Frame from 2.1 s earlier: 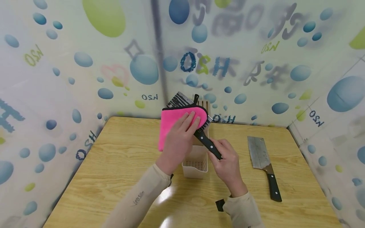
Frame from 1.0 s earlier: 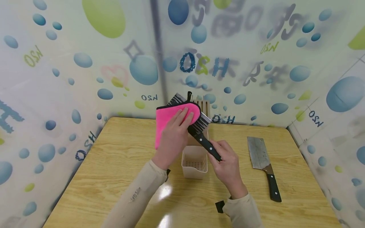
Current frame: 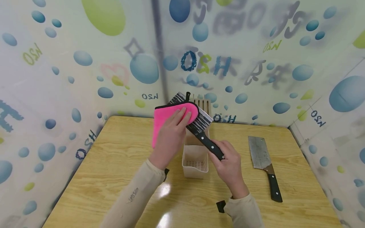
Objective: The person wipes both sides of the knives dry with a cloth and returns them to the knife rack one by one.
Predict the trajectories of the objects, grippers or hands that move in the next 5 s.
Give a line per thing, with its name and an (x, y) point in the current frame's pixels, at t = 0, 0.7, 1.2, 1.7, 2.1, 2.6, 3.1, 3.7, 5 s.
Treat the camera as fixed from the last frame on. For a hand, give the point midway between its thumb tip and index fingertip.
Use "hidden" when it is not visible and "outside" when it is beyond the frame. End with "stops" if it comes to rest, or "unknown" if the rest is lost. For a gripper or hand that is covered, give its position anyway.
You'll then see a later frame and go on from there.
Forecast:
pink cloth with black trim: (172, 122) (184, 130) (187, 134) (191, 137) (186, 133) (177, 130) (169, 126) (163, 122) (182, 128)
left hand: (184, 119) (198, 131) (202, 138) (206, 142) (200, 136) (190, 129) (181, 123) (173, 118) (196, 129)

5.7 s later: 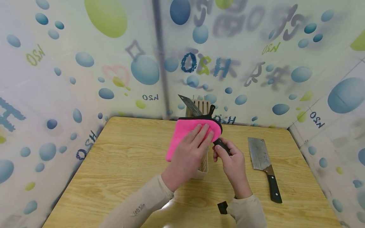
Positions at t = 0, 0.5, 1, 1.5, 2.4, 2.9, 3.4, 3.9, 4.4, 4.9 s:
pink cloth with black trim: (192, 135) (190, 132) (184, 125) (176, 119) (171, 115) (171, 119) (177, 123) (184, 129) (187, 133) (191, 137)
left hand: (206, 138) (204, 135) (193, 125) (184, 116) (178, 114) (181, 116) (185, 121) (196, 128) (200, 133) (205, 139)
right hand: (213, 142) (215, 143) (217, 144) (219, 146) (221, 146) (215, 149) (215, 148) (215, 147) (215, 145) (216, 143)

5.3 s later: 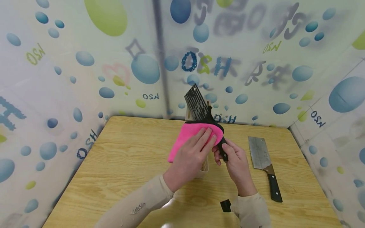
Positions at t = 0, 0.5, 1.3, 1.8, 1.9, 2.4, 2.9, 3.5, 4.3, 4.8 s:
black-handled cleaver with striped blade: (208, 122) (207, 123) (202, 127) (201, 127) (201, 127) (204, 126) (206, 124) stops
pink cloth with black trim: (193, 138) (189, 133) (176, 122) (172, 116) (172, 116) (179, 125) (183, 128) (186, 133) (190, 134) (182, 128)
left hand: (208, 142) (202, 136) (185, 121) (179, 115) (180, 116) (187, 124) (195, 128) (200, 135) (205, 137) (196, 129)

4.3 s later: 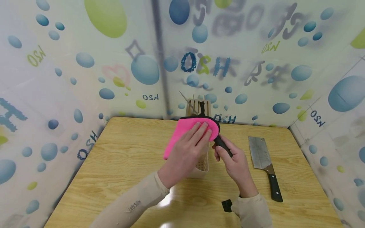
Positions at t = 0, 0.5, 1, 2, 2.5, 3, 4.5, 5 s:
black-handled cleaver with striped blade: (206, 124) (205, 123) (205, 122) (204, 122) (200, 125) (197, 126) stops
pink cloth with black trim: (189, 134) (182, 128) (174, 123) (158, 110) (154, 101) (162, 110) (169, 122) (178, 127)
left hand: (204, 137) (195, 129) (186, 122) (169, 108) (165, 99) (175, 108) (184, 122) (193, 130)
right hand: (213, 141) (213, 141) (214, 143) (215, 145) (213, 147) stops

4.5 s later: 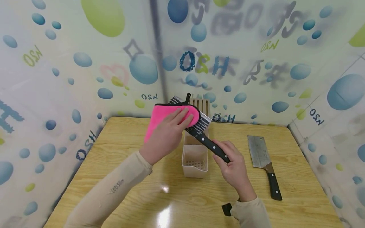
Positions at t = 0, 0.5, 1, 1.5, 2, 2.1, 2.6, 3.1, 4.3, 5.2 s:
pink cloth with black trim: (168, 122) (177, 126) (179, 127) (173, 124) (166, 120) (165, 119) (160, 114) (165, 120) (182, 136) (180, 136)
left hand: (183, 122) (192, 130) (194, 131) (186, 126) (180, 119) (179, 117) (173, 113) (179, 120) (198, 141) (195, 141)

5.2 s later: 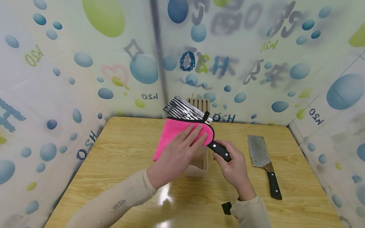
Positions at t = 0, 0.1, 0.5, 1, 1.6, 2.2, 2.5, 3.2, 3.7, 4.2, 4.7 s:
black-handled cleaver with striped blade: (197, 126) (197, 126) (198, 126) (198, 126) (199, 126) (201, 127) (202, 126) (205, 126) (208, 124) (210, 123) (213, 123)
pink cloth with black trim: (180, 136) (179, 135) (175, 133) (170, 130) (160, 127) (154, 123) (153, 121) (147, 125) (144, 135) (146, 145) (148, 148)
left hand: (195, 140) (194, 139) (190, 136) (184, 132) (172, 125) (163, 120) (160, 119) (151, 122) (151, 131) (155, 141) (158, 144)
right hand: (211, 147) (211, 147) (211, 147) (212, 147) (213, 149) (214, 149) (215, 149) (219, 147) (222, 145) (223, 144) (226, 143)

